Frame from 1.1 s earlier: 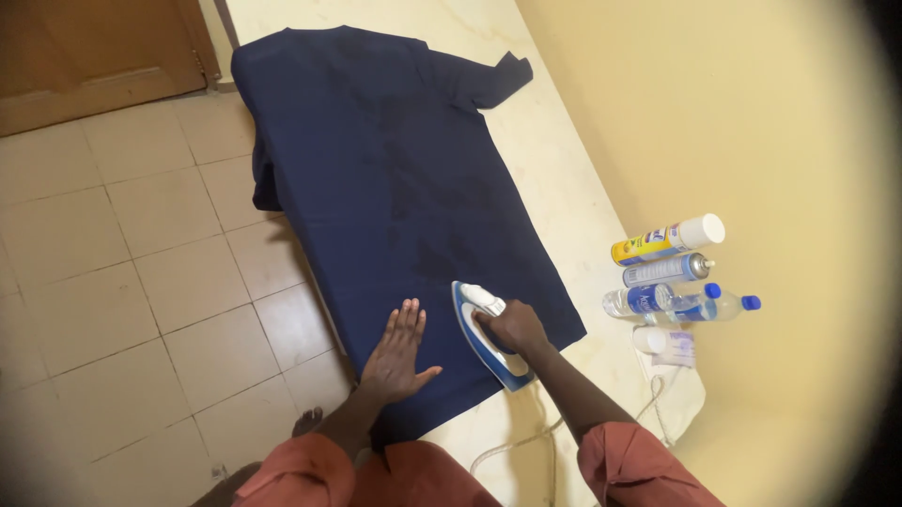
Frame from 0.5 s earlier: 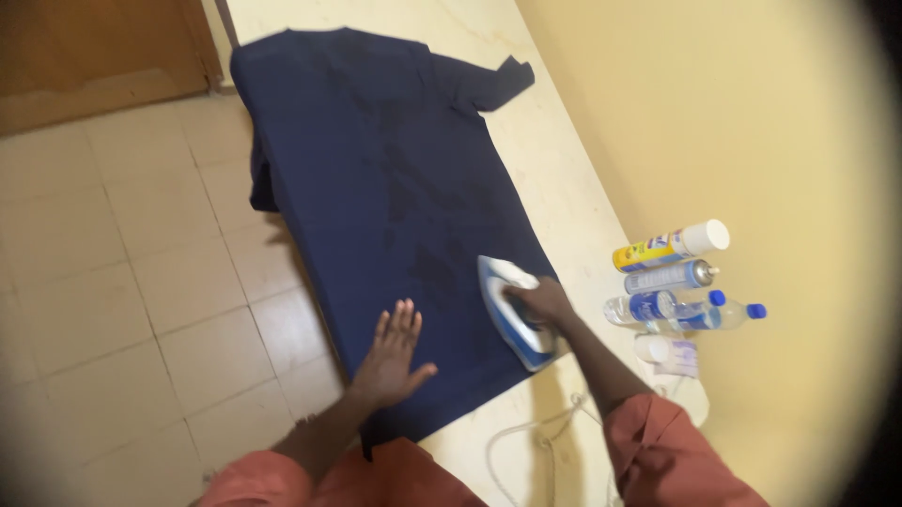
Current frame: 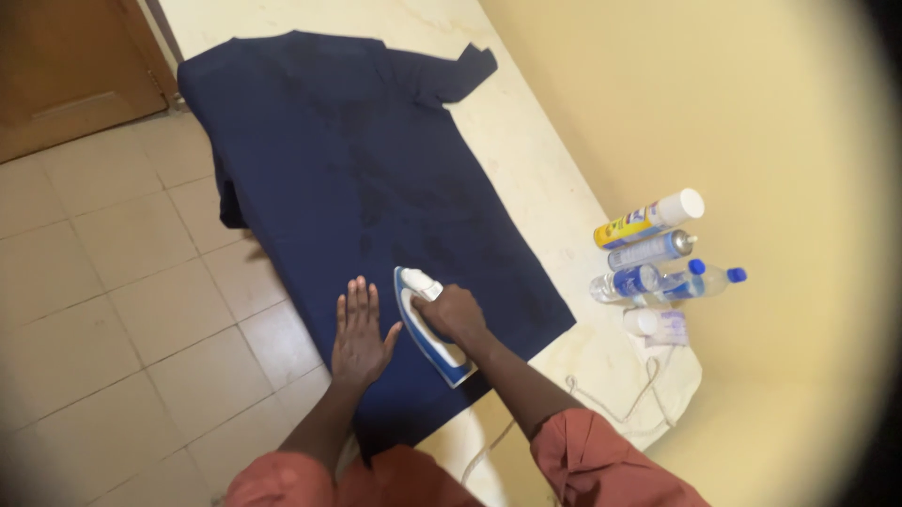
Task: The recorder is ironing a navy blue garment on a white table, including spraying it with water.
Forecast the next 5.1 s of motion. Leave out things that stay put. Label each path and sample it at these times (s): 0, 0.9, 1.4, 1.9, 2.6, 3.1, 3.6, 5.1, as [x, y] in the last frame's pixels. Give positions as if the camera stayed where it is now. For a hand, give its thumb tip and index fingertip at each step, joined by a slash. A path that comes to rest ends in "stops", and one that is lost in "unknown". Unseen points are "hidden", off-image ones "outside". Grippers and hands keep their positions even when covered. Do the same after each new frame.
blue and white steam iron: [434, 325] [449, 314] [484, 308] [528, 293] [574, 289] [490, 356] [540, 345] [455, 286]
left hand: [400, 323]/[369, 286] [397, 316]/[366, 276] [401, 316]/[371, 276] [405, 314]/[376, 274] [409, 312]/[378, 273] [453, 432]/[453, 379] [458, 435]/[458, 383] [350, 273]/[331, 230]
right hand: [411, 298]/[434, 309] [430, 285]/[456, 296] [472, 278]/[495, 290] [519, 265]/[544, 277] [566, 259]/[591, 273] [477, 339]/[484, 335] [536, 319]/[549, 326] [464, 244]/[466, 266]

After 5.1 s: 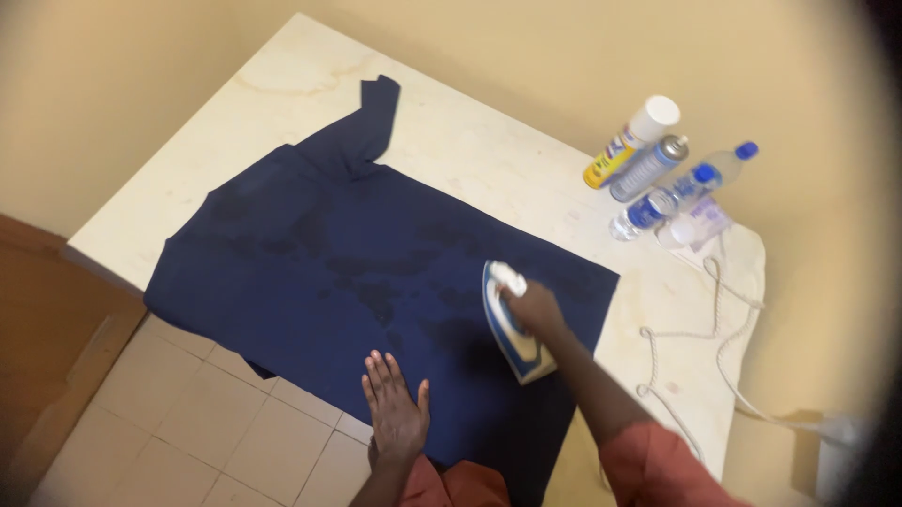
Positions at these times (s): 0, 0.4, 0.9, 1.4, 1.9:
blue and white steam iron: [516, 323] [522, 351] [444, 374] [397, 329] [402, 318]
left hand: [424, 377]/[384, 352] [412, 417]/[392, 390] [393, 417]/[396, 408] [334, 438]/[364, 422] [363, 459]/[403, 420]
right hand: [499, 282]/[511, 297] [512, 319]/[510, 332] [438, 343]/[438, 353] [421, 296]/[410, 305] [428, 288]/[414, 305]

